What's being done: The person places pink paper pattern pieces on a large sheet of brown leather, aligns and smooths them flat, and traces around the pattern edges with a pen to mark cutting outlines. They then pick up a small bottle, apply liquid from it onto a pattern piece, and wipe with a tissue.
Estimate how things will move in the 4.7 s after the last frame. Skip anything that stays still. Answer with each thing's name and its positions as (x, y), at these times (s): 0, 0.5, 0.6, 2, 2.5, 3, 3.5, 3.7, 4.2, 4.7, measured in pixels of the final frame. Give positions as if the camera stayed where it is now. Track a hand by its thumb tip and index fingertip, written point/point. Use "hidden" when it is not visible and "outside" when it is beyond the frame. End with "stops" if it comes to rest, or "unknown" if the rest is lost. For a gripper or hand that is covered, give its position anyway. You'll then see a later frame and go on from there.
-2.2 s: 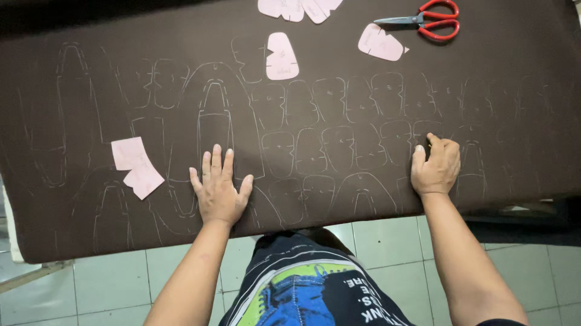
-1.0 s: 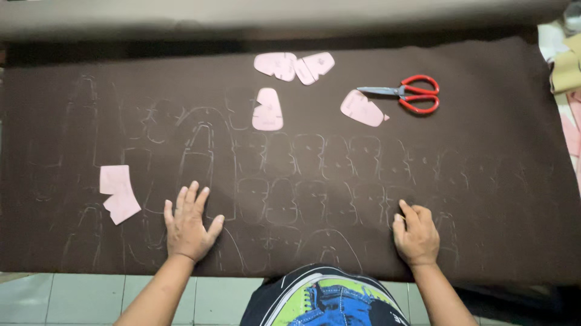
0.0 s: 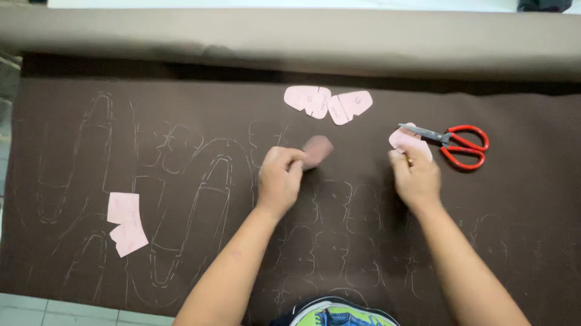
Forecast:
pink notched pattern piece with red markings: (315, 151) (327, 140) (324, 139) (317, 137) (316, 136) (319, 133) (316, 132) (315, 132) (310, 130) (307, 131)
pink notched pattern piece: (410, 143) (400, 135) stops
thin yellow pen: (409, 161) (349, 144) (346, 143) (340, 139) (333, 121) (306, 141) (315, 136) (310, 137) (305, 130) (306, 122)
left hand: (299, 163)/(302, 154) (298, 157)/(293, 130) (302, 158)/(296, 128) (306, 161)/(304, 125) (317, 172)/(310, 144) (321, 184)/(321, 175) (324, 175)/(312, 144) (322, 175)/(310, 145) (321, 168)/(317, 146) (317, 166)/(314, 149)
right hand: (394, 151)/(398, 141) (335, 147)/(335, 149) (331, 145)/(335, 145) (327, 156)/(333, 123) (327, 125)/(328, 121) (305, 147)/(306, 147) (316, 141)/(315, 139) (311, 140)/(310, 138) (303, 130)/(305, 131) (303, 123)/(306, 122)

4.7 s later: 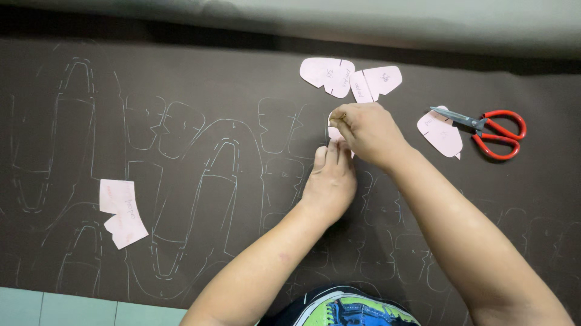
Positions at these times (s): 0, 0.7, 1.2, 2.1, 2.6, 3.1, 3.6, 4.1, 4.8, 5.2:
pink notched pattern piece with red markings: (336, 130) (346, 136) (347, 135) (348, 133) (348, 133) (393, 127) (396, 134) (395, 141) stops
thin yellow pen: (336, 120) (368, 110) (367, 126) (341, 164) (364, 113) (395, 137) (424, 160) (425, 164) (427, 170) (423, 167)
left hand: (347, 172)/(343, 151) (334, 162)/(345, 151) (332, 158)/(343, 154) (334, 156)/(343, 152) (336, 164)/(338, 131) (347, 159)/(348, 129) (370, 165)/(378, 144) (375, 165)/(373, 149) stops
right hand: (334, 123)/(336, 120) (366, 114)/(366, 113) (368, 130)/(366, 125) (341, 171)/(341, 164) (352, 125)/(358, 102) (396, 160)/(397, 153) (402, 161)/(409, 139) (408, 171)/(409, 147) (403, 171)/(408, 148) (411, 168)/(409, 149)

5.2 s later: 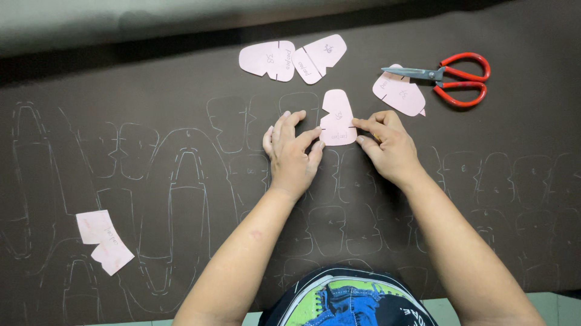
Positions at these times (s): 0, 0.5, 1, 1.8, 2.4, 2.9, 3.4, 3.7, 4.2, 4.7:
pink notched pattern piece with red markings: (338, 118) (336, 118) (334, 114) (331, 111) (326, 121) (334, 116) stops
thin yellow pen: (370, 138) (365, 135) (325, 134) (320, 123) (320, 105) (335, 84) (358, 128) (357, 129) (361, 135) (327, 151)
left hand: (321, 146)/(319, 133) (334, 173)/(339, 139) (338, 174)/(335, 151) (339, 167)/(343, 153) (336, 150)/(336, 137) (329, 148)/(337, 140) (321, 147)/(335, 138) (319, 143)/(334, 136) (313, 141)/(335, 138) (319, 141)/(336, 133)
right hand: (359, 142)/(354, 122) (359, 144)/(353, 124) (326, 137)/(327, 136) (319, 126)/(320, 125) (319, 105)/(321, 103) (333, 87)/(332, 85) (360, 131)/(359, 127) (354, 131)/(354, 127) (362, 142)/(363, 137) (328, 154)/(327, 148)

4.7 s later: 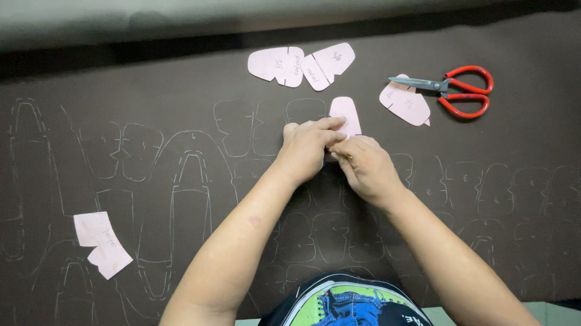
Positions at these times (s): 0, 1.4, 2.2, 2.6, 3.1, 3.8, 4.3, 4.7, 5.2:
pink notched pattern piece with red markings: (346, 121) (420, 101) (397, 128) (388, 126) (391, 127) (391, 126) (391, 125) (391, 125) (382, 124)
pink notched pattern piece: (405, 101) (405, 101) (405, 101) (405, 101) (418, 87) (430, 83) stops
thin yellow pen: (337, 154) hidden hidden (414, 112) (416, 104) (419, 124) (420, 121) (419, 122) (406, 119)
left hand: (328, 144)/(344, 136) (332, 155)/(334, 139) (356, 151)/(351, 129) (377, 150)/(362, 104) (376, 150)/(370, 110) (381, 159)/(372, 106) (381, 158)/(372, 106) (379, 159)/(371, 107) (392, 169)/(379, 138)
right hand: (337, 157)/(337, 151) (424, 109)/(423, 110) (420, 132)/(414, 117) (403, 120)/(408, 101) (414, 111)/(416, 95) (403, 156)/(411, 106) (405, 154)/(408, 105) (404, 153)/(409, 108) (410, 126)/(406, 123)

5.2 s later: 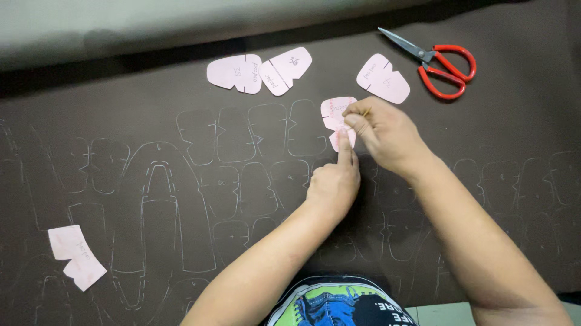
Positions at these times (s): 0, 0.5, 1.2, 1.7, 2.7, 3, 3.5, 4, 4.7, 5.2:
pink notched pattern piece: (383, 79) (383, 79) (383, 79) (383, 79) (383, 79) (383, 79) (383, 79) (383, 79) (383, 79) (380, 45)
thin yellow pen: (350, 115) (337, 141) (337, 128) (325, 114) (354, 96) (365, 112) (371, 115) (356, 156) (368, 124) hidden
left hand: (351, 165)/(337, 136) (351, 169)/(343, 157) (348, 168)/(349, 150) (348, 161)/(346, 140) (340, 165)/(342, 149) (340, 166)/(343, 149) (331, 150)/(340, 147) (329, 144)/(333, 146) (327, 148)/(332, 134) (338, 157)/(325, 109)
right hand: (352, 121)/(351, 119) (337, 149)/(337, 145) (336, 129)/(335, 126) (325, 119)/(326, 116) (352, 97)/(352, 94) (361, 115)/(361, 111) (367, 118)/(365, 113) (352, 156)/(355, 152) (365, 130)/(364, 124) (377, 81)/(378, 69)

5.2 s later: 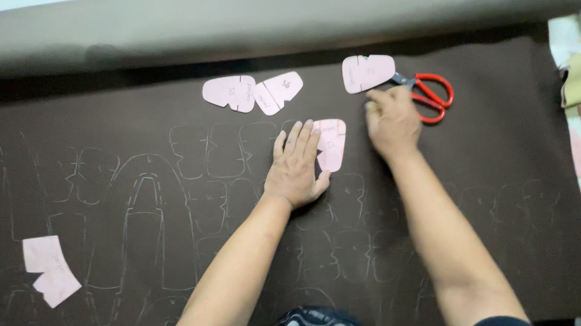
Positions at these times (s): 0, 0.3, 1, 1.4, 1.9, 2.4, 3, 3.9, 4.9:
pink notched pattern piece with red markings: (331, 144) (330, 163) (392, 163) (384, 157) (373, 142) (368, 147) (367, 146) (367, 146) (360, 140)
thin yellow pen: hidden hidden hidden hidden (410, 141) (398, 141) (396, 140) (396, 142) (360, 159)
left hand: (327, 175)/(315, 128) (331, 181)/(318, 131) (323, 169)/(313, 144) (355, 179)/(348, 156) (346, 167)/(350, 148) (353, 173)/(351, 154) (352, 173)/(353, 154) (352, 172)/(352, 154) (372, 190)/(361, 170)
right hand: (364, 106)/(364, 94) (334, 162)/(339, 141) (415, 176)/(415, 169) (398, 180)/(394, 162) (387, 150)/(392, 138) (379, 149)/(381, 142) (378, 151)/(383, 144) (378, 150)/(380, 143) (359, 163)/(358, 161)

